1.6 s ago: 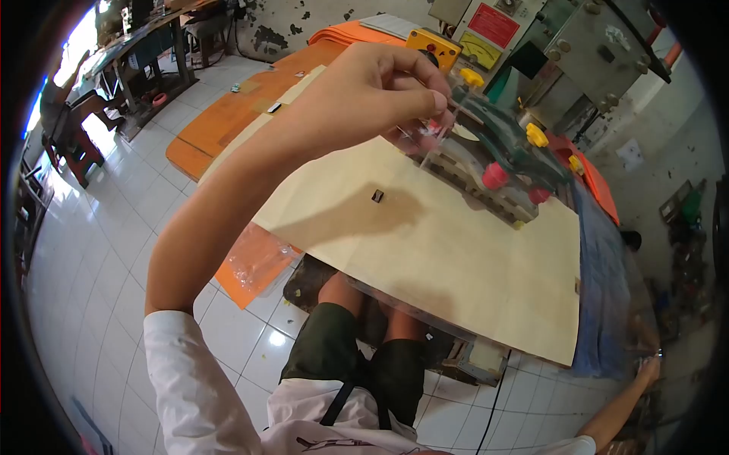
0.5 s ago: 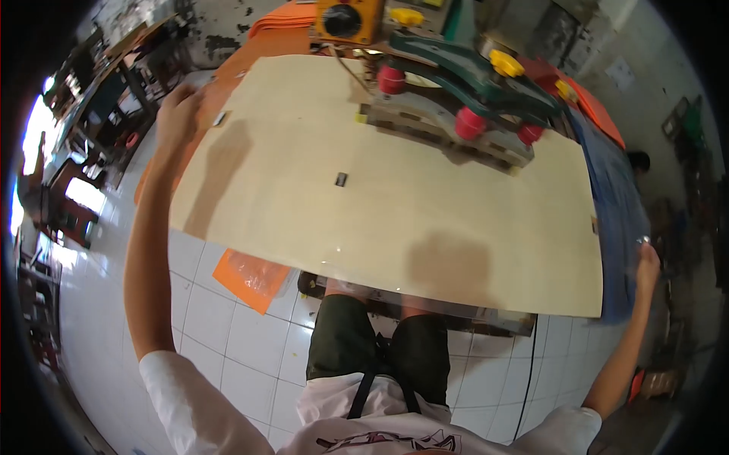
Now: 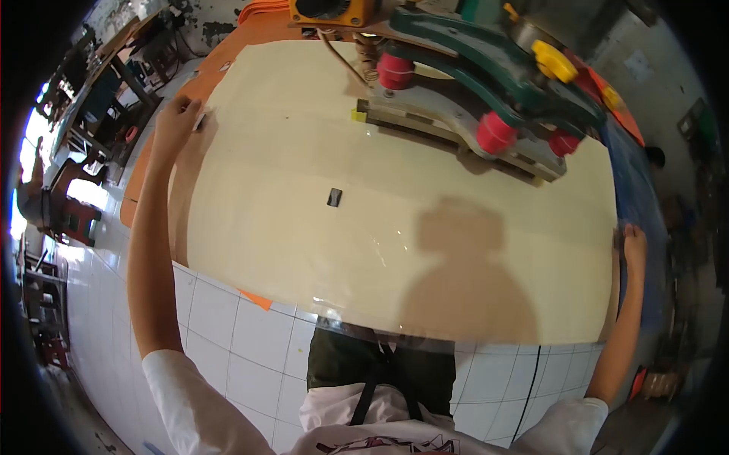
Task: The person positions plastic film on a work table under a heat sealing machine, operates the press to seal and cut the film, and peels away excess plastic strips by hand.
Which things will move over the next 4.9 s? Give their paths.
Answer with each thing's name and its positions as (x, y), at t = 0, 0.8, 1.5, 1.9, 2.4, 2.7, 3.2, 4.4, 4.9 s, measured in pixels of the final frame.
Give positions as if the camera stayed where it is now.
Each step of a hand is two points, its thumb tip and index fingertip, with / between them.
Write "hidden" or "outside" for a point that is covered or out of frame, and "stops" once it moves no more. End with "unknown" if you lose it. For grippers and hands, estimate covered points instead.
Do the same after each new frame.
clear plastic film sheet: (404, 233) (395, 231) (398, 226) (402, 236) (428, 239) (450, 246) (453, 245) (367, 217) (376, 221)
left hand: (198, 100)/(192, 108) (243, 131)/(228, 119) (248, 131)/(229, 123) (250, 128)/(232, 111) (247, 125)/(231, 112) (249, 126)/(233, 110) (248, 125)/(232, 110) (246, 128)/(227, 116) (249, 127)/(228, 115)
right hand: (629, 223)/(628, 235) (628, 232)/(626, 233) (630, 237)/(633, 234) (628, 234)/(633, 234) (634, 231)/(638, 233) (645, 229)/(649, 234) (616, 234)/(621, 226) (473, 233)/(472, 188) (474, 231)/(476, 187)

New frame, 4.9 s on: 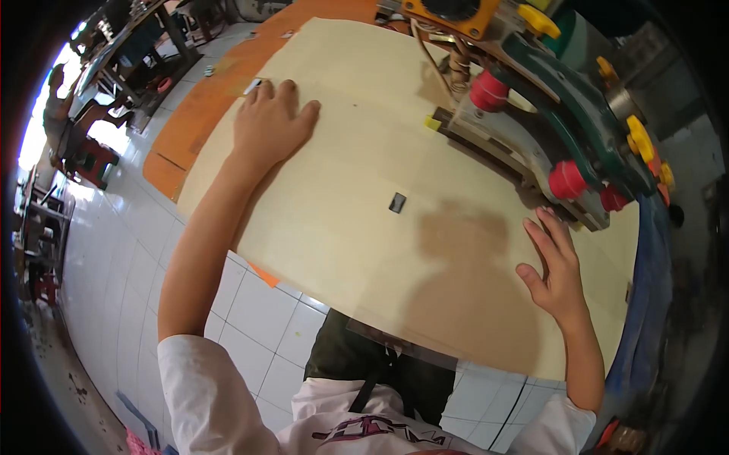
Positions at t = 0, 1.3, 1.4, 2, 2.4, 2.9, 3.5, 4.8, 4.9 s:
clear plastic film sheet: (433, 237) (443, 252) (442, 253) (447, 248) (476, 264) (468, 261) (443, 239) (469, 259) (470, 259)
left hand: (312, 105)/(289, 87) (424, 197)/(436, 166) (427, 191)/(437, 162) (424, 191)/(435, 161) (436, 196)/(444, 162) (377, 138)/(376, 108) (321, 106)/(296, 78) stops
right hand: (520, 266)/(530, 223) (520, 268)/(534, 226) (520, 268)/(536, 227) (536, 266)/(545, 234) (566, 275)/(577, 256) (565, 278)/(576, 260) (564, 273)/(571, 253) (583, 259)/(603, 240) (583, 259)/(602, 239)

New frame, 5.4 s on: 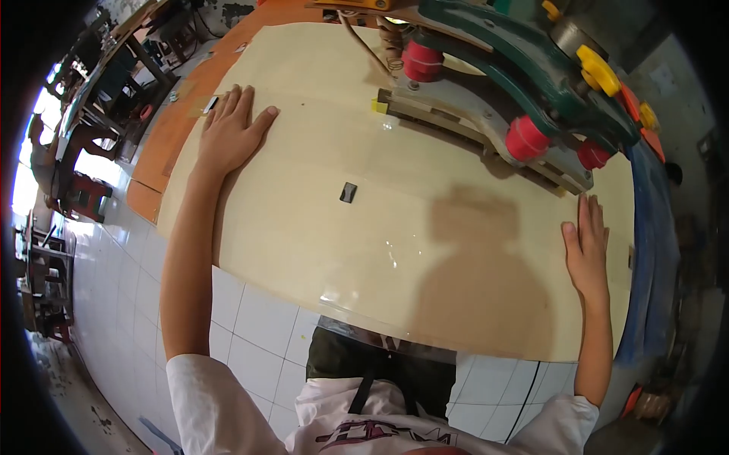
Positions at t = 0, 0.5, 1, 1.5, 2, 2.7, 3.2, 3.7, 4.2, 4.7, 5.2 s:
clear plastic film sheet: (404, 227) (403, 228) (398, 223) (410, 232) (416, 238) (415, 239) (415, 240) (441, 241) stops
left hand: (271, 110)/(243, 88) (272, 111)/(244, 88) (267, 111)/(239, 93) (263, 105)/(237, 85) (388, 190)/(389, 143) unknown
right hand: (566, 224)/(584, 196) (564, 224)/(582, 197) (565, 223)/(581, 196) (609, 230)/(608, 216) (532, 258)/(551, 221) (525, 258)/(544, 222) (525, 258)/(544, 223) (528, 261)/(546, 226) (528, 261)/(547, 226) (531, 259)/(549, 227) (533, 256)/(548, 227)

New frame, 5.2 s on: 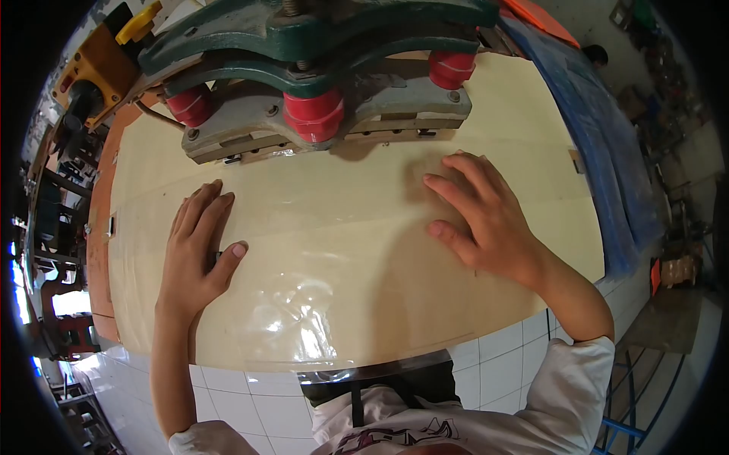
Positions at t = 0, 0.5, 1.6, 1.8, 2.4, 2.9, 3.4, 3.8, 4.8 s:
clear plastic film sheet: (344, 253) (344, 254) (309, 261) (308, 264) (306, 263) (304, 251) (363, 257) (364, 247) (324, 257)
left hand: (243, 247)/(227, 198) (242, 247)/(226, 198) (234, 248)/(217, 201) (232, 249)/(216, 202) (231, 250)/(214, 203) (186, 237)/(171, 203) (136, 228)/(125, 206) (132, 226)/(123, 204) (95, 284)/(108, 297)
right hand: (436, 227)/(437, 185) (438, 225)/(439, 185) (428, 224)/(429, 180) (427, 224)/(429, 180) (431, 223)/(429, 181) (440, 217)/(434, 177) (537, 180)/(548, 149) (554, 173)/(563, 148) (607, 225)/(600, 249)

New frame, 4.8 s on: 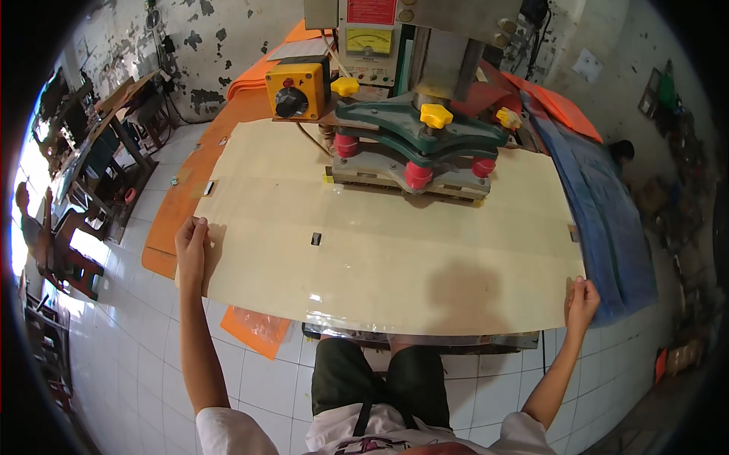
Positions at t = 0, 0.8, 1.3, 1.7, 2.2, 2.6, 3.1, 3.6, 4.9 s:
clear plastic film sheet: (387, 262) (386, 265) (386, 266) (386, 266) (386, 266) (386, 269) (396, 269) (399, 278) (385, 277)
left hand: (203, 218)/(206, 234) (203, 222)/(202, 239) (205, 223)/(204, 238) (205, 223)/(205, 238) (204, 223)/(204, 238) (207, 223)/(206, 239) (217, 227)/(214, 243) (251, 227)/(246, 240) (312, 214)/(308, 195)
right hand: (579, 276)/(574, 294) (579, 277)/(575, 294) (578, 277)/(575, 295) (578, 277)/(575, 295) (579, 276)/(576, 295) (577, 274)/(575, 288) (560, 244)/(573, 237) (564, 258)/(567, 252) (467, 250)/(479, 227)

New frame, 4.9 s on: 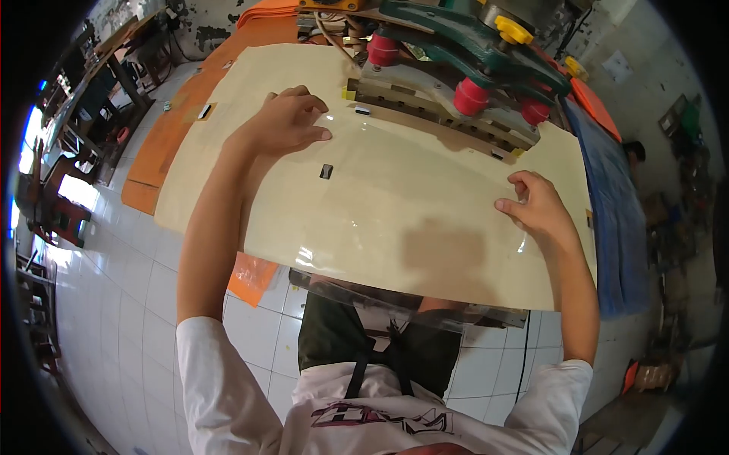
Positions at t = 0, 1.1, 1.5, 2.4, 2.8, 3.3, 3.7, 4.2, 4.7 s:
clear plastic film sheet: (404, 222) (461, 217) (473, 195) (448, 199) (417, 197) (408, 191) (412, 196) (418, 194) (419, 189)
left hand: (324, 134)/(322, 113) (378, 132)/(378, 108) (405, 117)/(394, 117) (412, 153)/(410, 152) (406, 156)/(400, 154) (409, 158)/(395, 154) (408, 165)/(395, 158) (404, 167)/(399, 156) (400, 152)/(391, 143)
right hand: (501, 205)/(514, 183) (585, 178)/(585, 175) (592, 175)/(586, 176) (536, 203)/(530, 170) (442, 145)/(443, 135) (434, 122)/(432, 139) (431, 126)/(431, 142) (445, 111)/(438, 144) (447, 134)/(449, 145)

